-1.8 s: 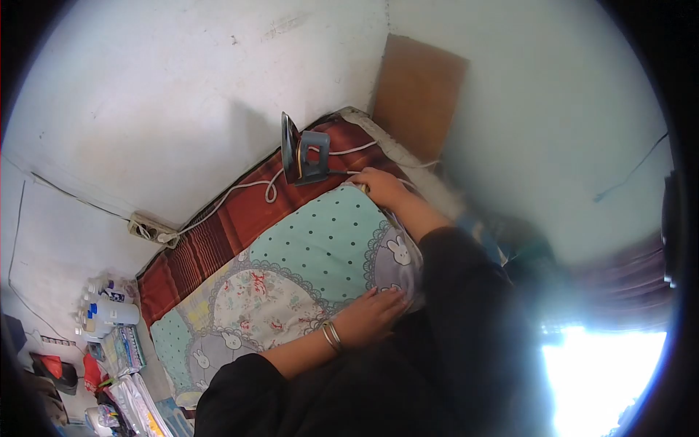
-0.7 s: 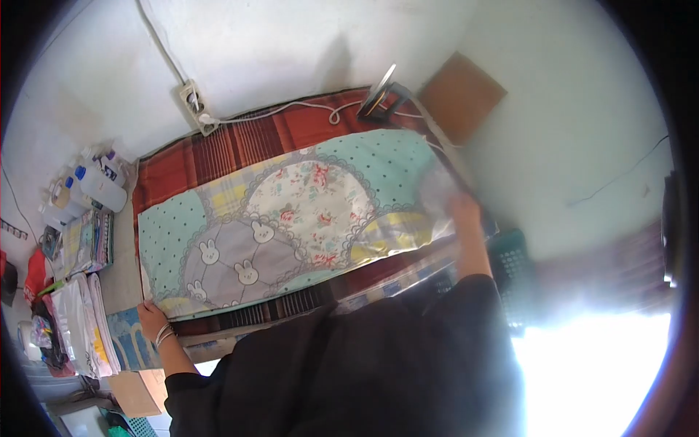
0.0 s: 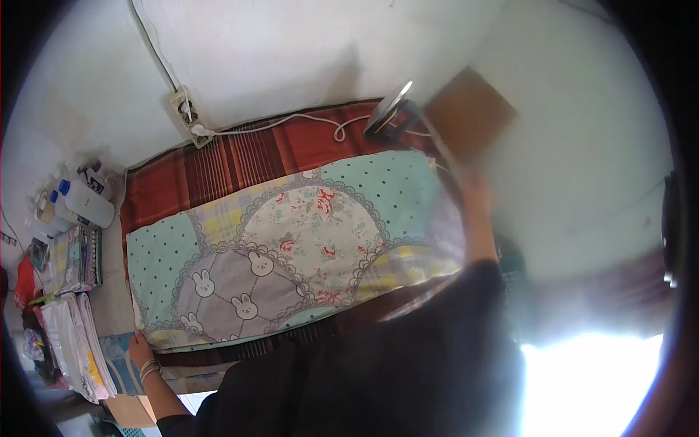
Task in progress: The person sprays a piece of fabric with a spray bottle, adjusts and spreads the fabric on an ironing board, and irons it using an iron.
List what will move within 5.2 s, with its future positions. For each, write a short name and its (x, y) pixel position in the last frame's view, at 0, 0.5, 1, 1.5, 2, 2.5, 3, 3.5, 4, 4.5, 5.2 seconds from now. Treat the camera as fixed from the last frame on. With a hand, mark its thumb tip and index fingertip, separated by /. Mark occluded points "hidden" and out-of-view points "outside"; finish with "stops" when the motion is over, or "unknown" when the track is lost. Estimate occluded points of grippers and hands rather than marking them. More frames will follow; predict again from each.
grey electric iron: (391, 116) (389, 108) (302, 283) (415, 264) (319, 295) (416, 260) (425, 266) (437, 264) (431, 269) (438, 218) (373, 186)
patchwork bunny-print fabric: (295, 246) (284, 257) (286, 244) (286, 246) (285, 244) stops
left hand: (136, 330)/(140, 338) (139, 338)/(141, 344) (141, 329)/(142, 333) (144, 329)/(144, 335) (142, 328)/(142, 333) (142, 327)/(141, 331) (143, 328)/(139, 334) (185, 309)/(165, 303) (187, 312)/(167, 307) (190, 315)/(167, 308) (190, 269)/(169, 259)
right hand: (466, 176)/(470, 175) (395, 99)/(397, 95) (289, 301)/(299, 282) (404, 262)/(420, 247) (309, 310)/(319, 293) (415, 267)/(431, 252) (427, 282)/(435, 264) (439, 276)/(451, 262) (437, 281)/(445, 266) (437, 203)/(449, 191) (371, 186)/(380, 174)

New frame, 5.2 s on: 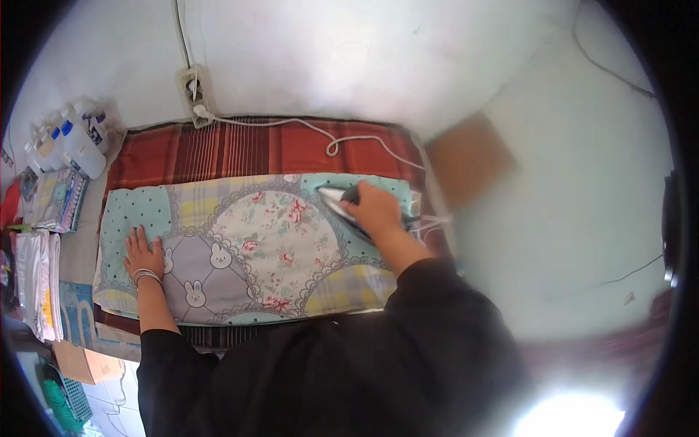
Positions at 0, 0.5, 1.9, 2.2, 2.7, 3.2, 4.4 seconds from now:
grey electric iron: (349, 208) (384, 200) (273, 244) (271, 306) (228, 322) (194, 304) (200, 277)
patchwork bunny-print fabric: (258, 248) (258, 248) (258, 248) (258, 248) (247, 240) (238, 239) (238, 249)
left hand: (156, 241)/(139, 226) (155, 241)/(139, 226) (128, 293)/(111, 282) (122, 297)/(108, 284) (96, 292)/(96, 293) (98, 293)/(99, 296) (97, 263)/(89, 251)
right hand: (346, 206)/(359, 196) (381, 183)/(399, 178) (265, 243)/(277, 223) (270, 313)/(282, 295) (221, 330)/(235, 311) (185, 301)/(203, 291) (193, 280)/(214, 267)

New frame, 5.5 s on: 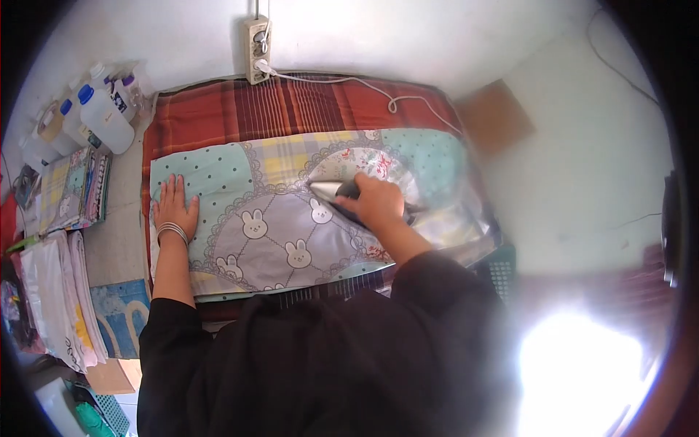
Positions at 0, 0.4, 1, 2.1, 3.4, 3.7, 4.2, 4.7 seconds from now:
grey electric iron: (345, 199) (306, 197) (298, 149) (306, 139) (428, 188) (393, 158) (412, 146) (282, 222)
patchwork bunny-print fabric: (308, 210) (308, 210) (308, 210) (308, 210) (308, 210) (308, 210) (308, 210) (286, 209)
right hand: (336, 204)/(356, 194) (300, 206)/(316, 190) (295, 147)/(306, 130) (301, 130)/(313, 115) (424, 175)/(440, 173) (392, 154)/(408, 147) (412, 130)/(423, 123) (277, 222)/(286, 198)

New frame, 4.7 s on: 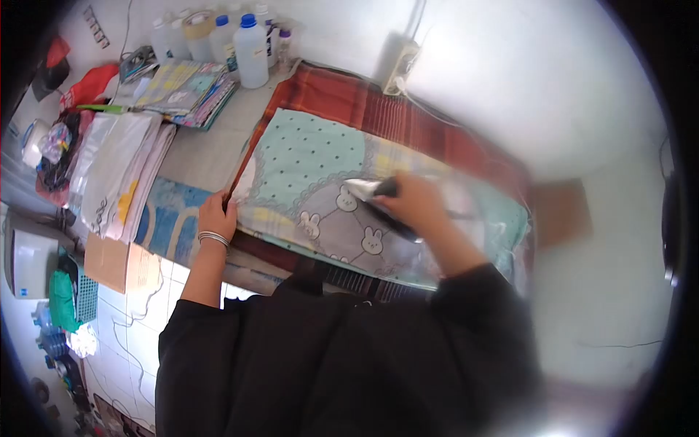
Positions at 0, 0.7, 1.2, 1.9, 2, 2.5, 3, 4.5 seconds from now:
grey electric iron: (382, 203) (370, 258) (263, 194) (287, 232) (275, 224) (360, 262) (262, 179) (285, 118)
patchwork bunny-print fabric: (369, 208) (373, 202) (366, 195) (363, 188) (364, 189) (373, 196) (361, 188) (328, 189)
left hand: (233, 201)/(224, 195) (233, 212)/(229, 215) (229, 217)/(227, 220) (225, 216)/(224, 221) (227, 216)/(226, 221) (229, 213)/(225, 218) (229, 213)/(225, 220) (225, 217)/(221, 224)
right hand: (380, 201)/(394, 187) (369, 260)/(385, 248) (257, 191)/(272, 175) (283, 237)/(299, 219) (272, 228)/(288, 210) (358, 266)/(369, 248) (258, 182)/(268, 161) (279, 120)/(285, 102)

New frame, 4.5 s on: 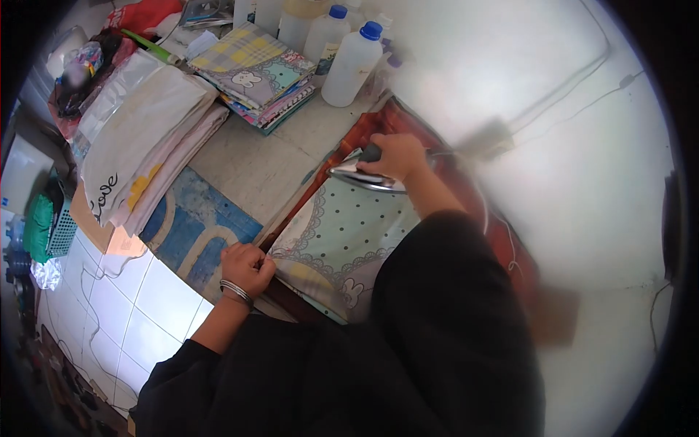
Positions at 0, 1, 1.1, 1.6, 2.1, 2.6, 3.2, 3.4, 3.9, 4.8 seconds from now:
grey electric iron: (369, 169) (402, 222) (401, 221) (417, 203) (435, 223) (449, 253) (415, 332) (429, 306) (442, 289) (575, 348)
patchwork bunny-print fabric: (360, 235) (390, 248) (385, 251) (376, 244) (369, 238) (399, 266) (414, 278) (415, 277) (409, 279) (423, 284)
left hand: (266, 260)/(259, 266) (269, 259)/(261, 266) (269, 258)/(261, 265) (267, 258)/(260, 263) (268, 258)/(260, 263) (266, 254)/(259, 260) (267, 254)/(259, 259) (267, 254)/(260, 259) (266, 251)/(258, 255) (363, 291)/(364, 264)
right hand: (363, 169)/(375, 149) (396, 217)/(417, 215) (396, 216)/(419, 213) (418, 191)/(436, 188) (441, 206)/(455, 199) (454, 242)/(465, 242) (409, 334)/(424, 327) (427, 301)/(442, 298) (441, 284)/(450, 279) (583, 352)/(588, 342)

